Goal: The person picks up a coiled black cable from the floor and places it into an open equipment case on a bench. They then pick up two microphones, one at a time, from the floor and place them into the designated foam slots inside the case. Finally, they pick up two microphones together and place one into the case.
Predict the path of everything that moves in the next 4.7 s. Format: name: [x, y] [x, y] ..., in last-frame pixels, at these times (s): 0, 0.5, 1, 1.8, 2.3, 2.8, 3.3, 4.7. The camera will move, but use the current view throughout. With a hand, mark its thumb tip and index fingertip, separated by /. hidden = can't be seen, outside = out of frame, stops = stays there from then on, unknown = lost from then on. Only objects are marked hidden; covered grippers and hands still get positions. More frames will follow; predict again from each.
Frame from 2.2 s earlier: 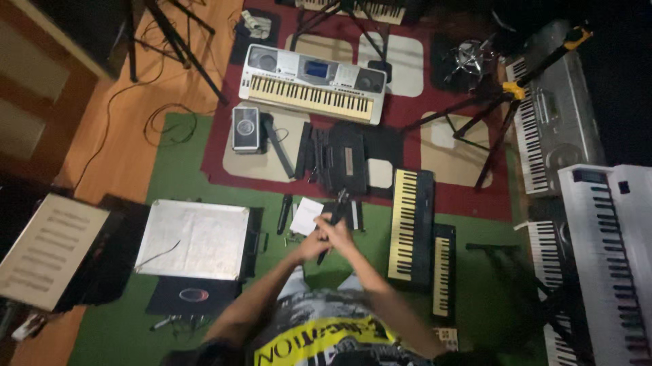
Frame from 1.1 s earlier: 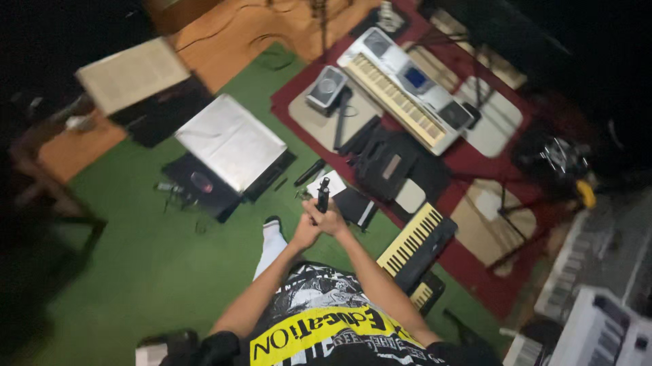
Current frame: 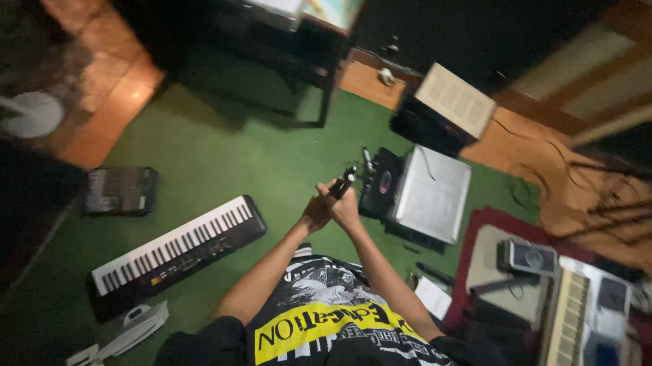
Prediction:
black rod antenna: [340, 187] [295, 141] [294, 119] [222, 51] [223, 8] outside outside outside
black rod antenna: hidden [297, 131] [307, 77] outside outside outside outside outside
left hand: [336, 205]/[338, 195] [303, 169]/[303, 160] [307, 115]/[310, 125] [230, 43]/[238, 53] [227, 3]/[234, 8] outside outside outside
right hand: [320, 188]/[327, 198] [293, 156]/[292, 147] [307, 96]/[303, 93] [245, 12]/[239, 13] outside outside outside outside

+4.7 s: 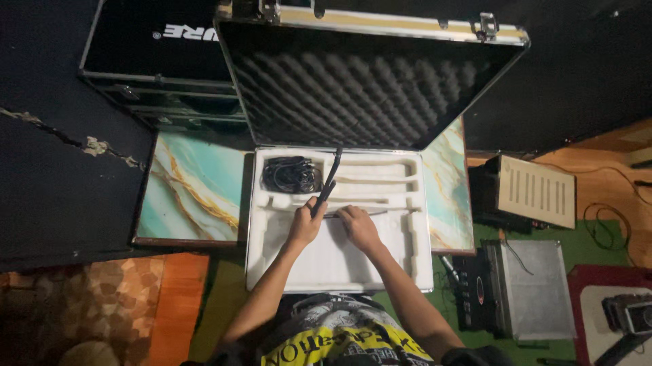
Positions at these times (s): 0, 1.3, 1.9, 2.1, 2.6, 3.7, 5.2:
black rod antenna: [322, 199] [327, 205] [329, 207] [327, 205] [304, 203] [284, 202] [301, 200]
black rod antenna: [354, 215] [341, 206] [344, 204] [344, 204] [344, 204] [344, 204] hidden
black rod antenna: hidden hidden hidden [329, 224] [335, 216] [338, 196] [336, 200]
black rod antenna: hidden hidden hidden hidden [308, 185] [282, 186] [299, 178]
left hand: [325, 204]/[321, 207] [328, 213]/[325, 211] [331, 212]/[330, 214] [332, 214]/[333, 220] [315, 206]/[323, 210] [297, 204]/[304, 207] [309, 204]/[312, 204]
right hand: [346, 224]/[338, 213] [342, 211]/[337, 204] [338, 218]/[334, 208] [336, 218]/[331, 213] [347, 200]/[340, 202] [341, 200]/[338, 197] [335, 202]/[333, 197]

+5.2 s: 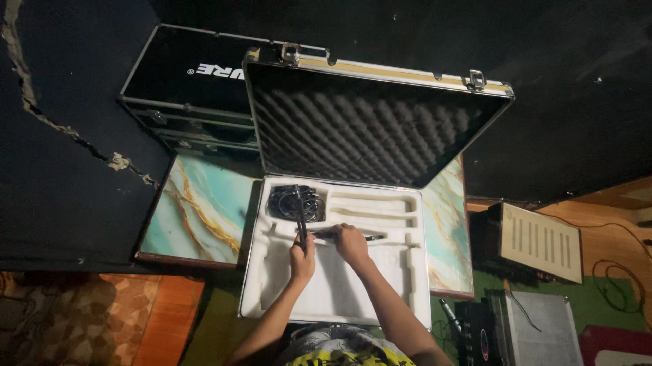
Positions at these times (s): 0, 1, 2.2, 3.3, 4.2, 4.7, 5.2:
black rod antenna: [303, 234] [316, 233] [298, 241] [295, 237] [327, 233] [331, 233] [338, 233]
black rod antenna: [301, 212] [333, 220] [340, 238] [337, 235] hidden hidden hidden
left hand: [310, 237]/[313, 238] [325, 240]/[330, 243] [308, 239]/[315, 246] [307, 233]/[314, 240] [322, 252]/[321, 239] [323, 255]/[322, 239] [319, 246]/[319, 229]
right hand: [336, 236]/[334, 231] [329, 240]/[324, 232] [345, 241]/[336, 234] [332, 237]/[332, 235] [344, 239]/[336, 233] [345, 239]/[338, 229] [355, 238]/[353, 234]

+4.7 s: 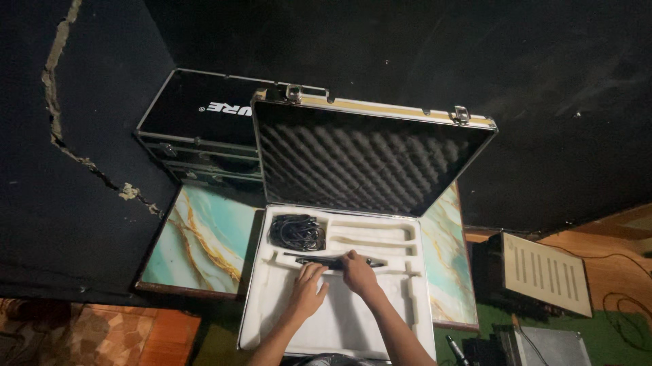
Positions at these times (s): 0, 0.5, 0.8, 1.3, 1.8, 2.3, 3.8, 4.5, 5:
left hand: [327, 284]/[325, 267] [322, 275]/[321, 258] [319, 267]/[321, 255] [324, 269]/[322, 260] [314, 265]/[316, 253] [315, 261]/[313, 250] [320, 272]/[318, 259] [321, 278]/[314, 262] [326, 282]/[321, 262]
right hand: [348, 268]/[341, 258] [358, 268]/[356, 264] [353, 268]/[349, 258] [348, 271]/[349, 260] [349, 263]/[346, 257] [348, 263]/[347, 259] [340, 266]/[338, 261] [348, 267]/[344, 262] [341, 273]/[342, 256]

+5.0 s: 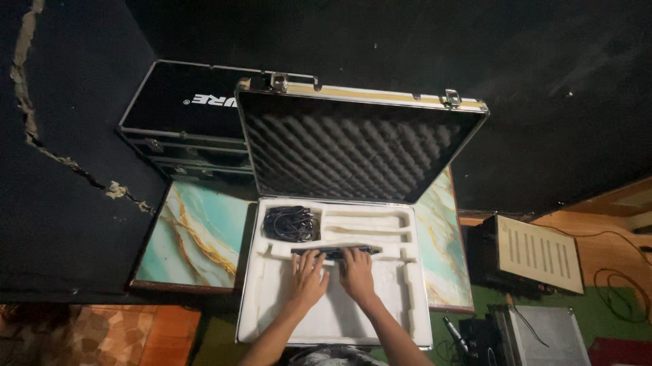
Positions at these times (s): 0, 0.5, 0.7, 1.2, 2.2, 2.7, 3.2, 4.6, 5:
black rod antenna: [334, 252] [333, 251] [331, 252] [329, 259] [316, 259] stops
left hand: [328, 273]/[323, 254] [327, 274]/[321, 252] [327, 275]/[320, 254] [327, 278]/[321, 258] [328, 298]/[326, 279] [322, 314]/[319, 293] [304, 326]/[299, 316] [315, 333]/[316, 322] [384, 359]/[395, 349]
right hand: [342, 264]/[344, 248] [338, 281]/[344, 252] [336, 278]/[346, 248] [343, 274]/[353, 253] [338, 303]/[342, 278] [332, 318]/[334, 289] [319, 334]/[319, 311] [318, 335]/[324, 320] [391, 364]/[403, 354]

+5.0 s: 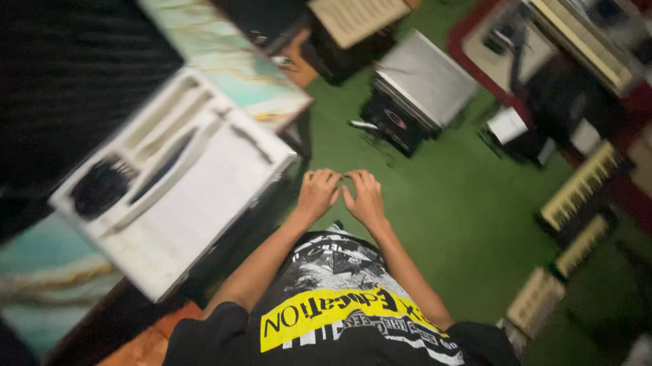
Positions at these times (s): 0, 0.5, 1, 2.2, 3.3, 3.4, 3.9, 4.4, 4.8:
left hand: [338, 191]/[340, 177] [420, 203]/[427, 193] [470, 202]/[479, 197] [601, 158]/[605, 153] [627, 118]/[626, 112] [617, 119]/[613, 112] [577, 126]/[573, 124] [528, 150]/[527, 149] [505, 163]/[504, 159]
right hand: [344, 189]/[347, 175] [425, 203]/[434, 195] [475, 205]/[486, 201] [610, 159]/[618, 155] [636, 118]/[639, 114] [631, 114]/[634, 110] [569, 132]/[569, 131] [522, 156]/[521, 154] [507, 165]/[509, 163]

